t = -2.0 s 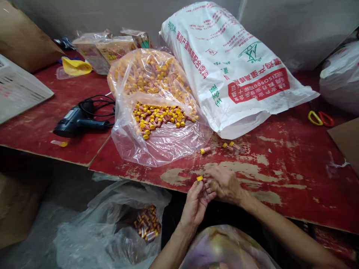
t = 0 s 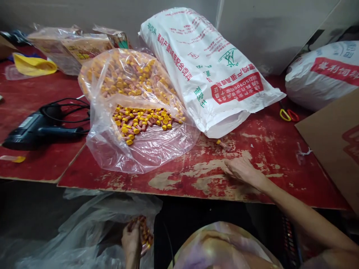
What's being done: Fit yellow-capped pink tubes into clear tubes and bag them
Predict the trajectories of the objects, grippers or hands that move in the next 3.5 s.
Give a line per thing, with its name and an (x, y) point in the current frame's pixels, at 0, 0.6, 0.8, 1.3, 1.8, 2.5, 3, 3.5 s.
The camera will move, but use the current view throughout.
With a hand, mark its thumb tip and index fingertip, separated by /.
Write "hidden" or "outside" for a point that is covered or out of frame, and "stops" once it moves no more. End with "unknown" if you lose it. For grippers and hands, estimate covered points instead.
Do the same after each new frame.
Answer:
sleeved yellow-capped tube: (221, 143) (221, 143) (221, 143) (211, 157) (201, 173) (203, 190) (203, 186) (193, 190)
sleeved yellow-capped tube: hidden hidden hidden hidden hidden (212, 137) (206, 153) (198, 177)
right hand: (226, 167)/(230, 171) (208, 179)/(208, 179) (219, 157)/(219, 152) (219, 160)/(223, 162) (208, 173)/(208, 173) (215, 142)/(217, 138) (220, 159)/(222, 161) (211, 174)/(206, 171)

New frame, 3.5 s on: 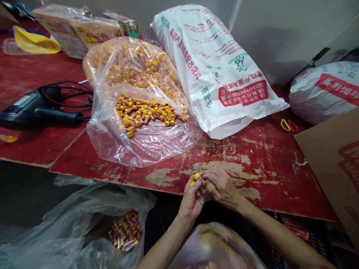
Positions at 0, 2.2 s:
left hand: (203, 178)/(201, 176) (117, 222)/(112, 222)
right hand: (211, 175)/(206, 171) (133, 229)/(133, 232)

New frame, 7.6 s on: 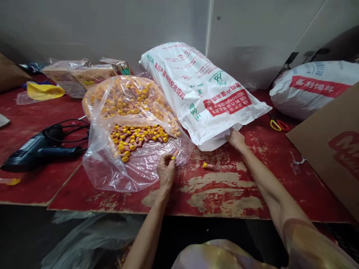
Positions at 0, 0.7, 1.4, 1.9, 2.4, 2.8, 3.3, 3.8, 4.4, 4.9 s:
yellow-capped pink tube: (174, 155) (205, 184) (202, 173) (201, 165) stops
yellow-capped pink tube: hidden hidden hidden (165, 140) (182, 170) (205, 182) (204, 183) (204, 188) (202, 193) (203, 196)
clear plastic tube: hidden (207, 188) (203, 182) (199, 178) stops
clear plastic tube: hidden hidden hidden hidden hidden (221, 169) (214, 176) (211, 185) (210, 190) (213, 190)
left hand: (174, 159)/(173, 156) (202, 187)/(202, 181) (170, 151)/(171, 150) (165, 144)/(164, 141) (183, 174)/(179, 171) (205, 182)/(201, 178) (202, 183)/(199, 178) (206, 187)/(206, 178) (206, 192)/(204, 183) (207, 193)/(207, 184)
right hand: (227, 136)/(230, 131) (205, 186)/(204, 183) (203, 181)/(207, 184) (218, 134)/(216, 133) (218, 137)/(216, 134) (223, 170)/(219, 158) (219, 178)/(213, 179) (213, 180)/(212, 188) (209, 185)/(210, 191) (210, 181)/(214, 189)

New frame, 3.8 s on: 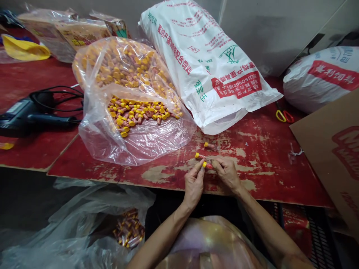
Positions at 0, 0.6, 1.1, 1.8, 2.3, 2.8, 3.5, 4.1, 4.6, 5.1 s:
yellow-capped pink tube: (206, 165) (204, 169) (207, 171) (204, 163) (198, 154) (195, 161) stops
yellow-capped pink tube: hidden hidden hidden hidden hidden (158, 123) (201, 160) (206, 163) (202, 165) (202, 168)
clear plastic tube: (210, 166) (208, 170) (212, 170) hidden hidden (198, 169) hidden hidden hidden hidden
clear plastic tube: hidden hidden hidden hidden hidden hidden (218, 141) (211, 164) (207, 166) (205, 168)
left hand: (205, 167)/(205, 159) (205, 172)/(204, 163) (206, 172)/(207, 164) (197, 170)/(198, 160) (161, 122)/(159, 121) (160, 124)/(158, 122) (200, 161)/(197, 160) (201, 166)/(203, 159) (201, 168)/(204, 163) (201, 170)/(201, 164)
right hand: (213, 161)/(211, 169) (208, 165)/(208, 171) (210, 161)/(213, 170) (206, 159)/(208, 165) (199, 158)/(199, 157) (216, 118)/(214, 116) (222, 146)/(219, 142) (211, 167)/(205, 161) (207, 167)/(202, 165) (207, 169)/(203, 166)

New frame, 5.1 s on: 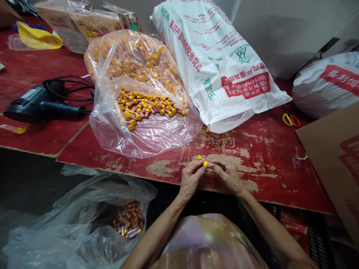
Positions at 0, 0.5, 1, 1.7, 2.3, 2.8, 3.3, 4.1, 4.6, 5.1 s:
yellow-capped pink tube: (208, 164) (212, 166) (214, 154) (217, 141) stops
yellow-capped pink tube: hidden hidden hidden hidden (180, 141) (206, 153) (212, 159) (205, 153) (202, 149) (205, 151)
clear plastic tube: (211, 165) hidden hidden (220, 142) stops
clear plastic tube: hidden hidden hidden hidden hidden (221, 155) (217, 161) hidden hidden (207, 152)
left hand: (206, 167)/(206, 161) (211, 171)/(214, 161) (205, 157)/(208, 158) (173, 111)/(170, 110) (181, 143)/(177, 140) (205, 156)/(202, 152) (209, 161)/(207, 154) (201, 158)/(206, 155) (165, 112)/(164, 112) unknown
right hand: (212, 166)/(208, 163) (213, 164)/(210, 165) (230, 158)/(233, 161) (229, 133)/(227, 131) (232, 115)/(235, 113) (226, 157)/(221, 148) (220, 166)/(213, 156) (214, 162)/(218, 166) (206, 155)/(205, 149) (228, 120)/(228, 122)

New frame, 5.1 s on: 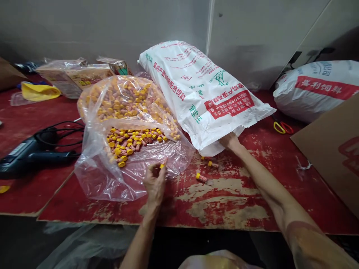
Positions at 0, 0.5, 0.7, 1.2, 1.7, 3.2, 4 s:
yellow-capped pink tube: hidden (198, 184) (201, 188) (201, 190) (205, 192) hidden (198, 178)
clear plastic tube: hidden (213, 181) (212, 187) (214, 188) (216, 192) hidden hidden
right hand: (221, 139)/(221, 140) (217, 183)/(210, 177) (214, 194)/(205, 184) (218, 190)/(213, 179) (214, 199)/(218, 191) (205, 196)/(202, 195) (202, 184)/(198, 177)

